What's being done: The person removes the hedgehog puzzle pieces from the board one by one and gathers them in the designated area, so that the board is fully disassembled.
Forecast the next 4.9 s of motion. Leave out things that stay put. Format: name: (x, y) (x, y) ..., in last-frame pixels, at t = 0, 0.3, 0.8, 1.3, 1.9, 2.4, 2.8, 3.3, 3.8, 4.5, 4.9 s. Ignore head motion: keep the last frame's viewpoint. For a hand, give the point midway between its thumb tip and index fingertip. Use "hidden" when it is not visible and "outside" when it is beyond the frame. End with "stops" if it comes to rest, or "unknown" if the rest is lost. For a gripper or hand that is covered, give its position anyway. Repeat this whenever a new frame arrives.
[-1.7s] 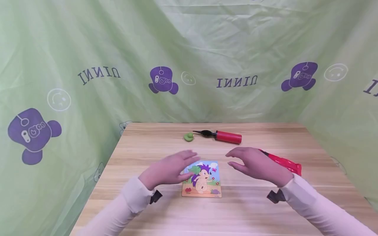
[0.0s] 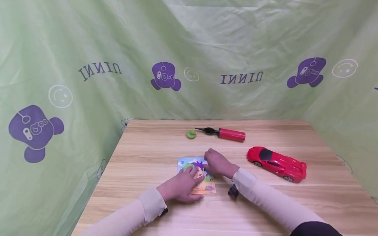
hedgehog puzzle board: (197, 175) (197, 175) (197, 175) (191, 176) stops
cloud and butterfly puzzle piece: (207, 165) (207, 165) (208, 162) (232, 162) stops
purple spikes and leaf puzzle piece: (197, 163) (197, 163) (197, 163) (197, 163) (197, 163) (191, 161) (191, 161) (191, 162) (190, 161) (214, 156) (215, 158)
left hand: (204, 189) (204, 189) (204, 190) (199, 190) (199, 190) (199, 191) (200, 191) (200, 192) (200, 192) (195, 194) (193, 194)
right hand: (205, 165) (204, 162) (208, 160) (231, 158) (223, 155) (192, 166) (190, 164) (189, 165) (189, 163) (213, 155) (213, 155)

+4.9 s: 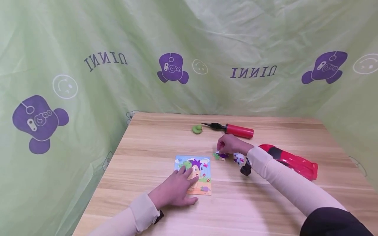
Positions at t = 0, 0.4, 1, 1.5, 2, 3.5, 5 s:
hedgehog puzzle board: (193, 175) (193, 175) (193, 175) (193, 175) (192, 175) (185, 176) (185, 175)
blue sky corner puzzle piece: (181, 162) (181, 162) (182, 161) (181, 162) (183, 161) (205, 152) (206, 152)
hedgehog nose and flower puzzle piece: (204, 176) (204, 176) (204, 176) (204, 176) (204, 176) (204, 176) (193, 175)
left hand: (199, 190) (198, 191) (197, 191) (198, 191) (197, 192) (189, 190) (189, 191)
right hand: (219, 151) (195, 156) (182, 160) (181, 162) (181, 160) (199, 149) (195, 173)

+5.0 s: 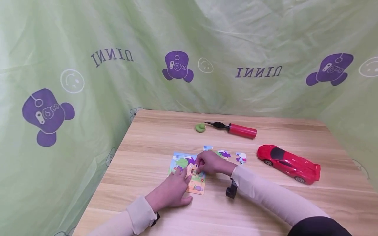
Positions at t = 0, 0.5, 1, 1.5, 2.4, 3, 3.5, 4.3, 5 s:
hedgehog nose and flower puzzle piece: (198, 172) (226, 159) (242, 170) stops
hedgehog face puzzle piece: (188, 172) (188, 172) (188, 172) (188, 172) (191, 173) (189, 172) (189, 172) (219, 171) (223, 166)
left hand: (192, 189) (192, 187) (191, 188) (190, 188) (191, 193) (192, 193) (192, 193) (189, 197) (189, 197)
right hand: (197, 170) (227, 160) (243, 170) (241, 167) (188, 170) (186, 171) (187, 171) (217, 166) (220, 162)

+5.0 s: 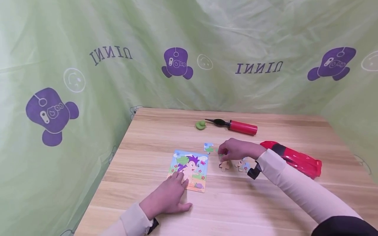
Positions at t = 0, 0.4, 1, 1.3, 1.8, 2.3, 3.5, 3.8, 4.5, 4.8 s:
hedgehog puzzle board: (188, 171) (188, 171) (188, 171) (188, 171) (188, 171) (188, 170) (180, 169) stops
purple spikes and flower puzzle piece: (178, 168) (178, 168) (177, 169) (178, 167) (182, 155) (212, 160) (210, 164) stops
orange puzzle piece with gray rock: (198, 185) (198, 185) (198, 185) (198, 185) (198, 185) (198, 185) (190, 182) stops
left hand: (190, 194) (190, 194) (190, 194) (190, 195) (190, 194) (186, 191) (181, 190) stops
right hand: (221, 160) (209, 159) (180, 167) (179, 169) (181, 155) (208, 157) (187, 178) (186, 179) (187, 180) (190, 176)

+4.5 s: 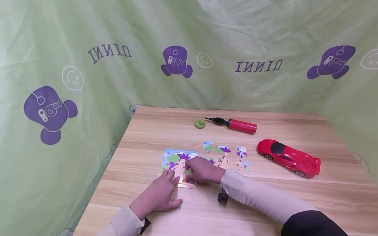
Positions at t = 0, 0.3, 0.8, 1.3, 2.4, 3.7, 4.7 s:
orange puzzle piece with gray rock: (190, 180) (190, 179) (208, 174) (242, 181) hidden (243, 179) (243, 179)
hedgehog belly puzzle piece: (181, 180) (181, 180) (181, 180) (181, 180) (181, 180) (181, 183) (223, 174)
left hand: (181, 190) (181, 190) (181, 190) (180, 188) (170, 191) (167, 201) (170, 200)
right hand: (187, 178) (189, 175) (208, 170) (242, 178) (189, 172) (180, 185) (223, 173)

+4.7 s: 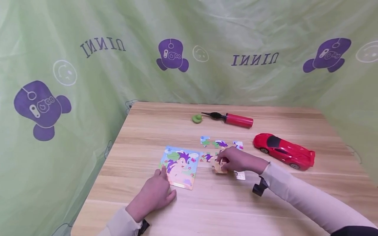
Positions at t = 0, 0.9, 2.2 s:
orange puzzle piece with red rock: hidden (169, 178) (193, 163)
left hand: (167, 195) (172, 182) (158, 181)
right hand: (220, 168) (195, 170) (190, 163)

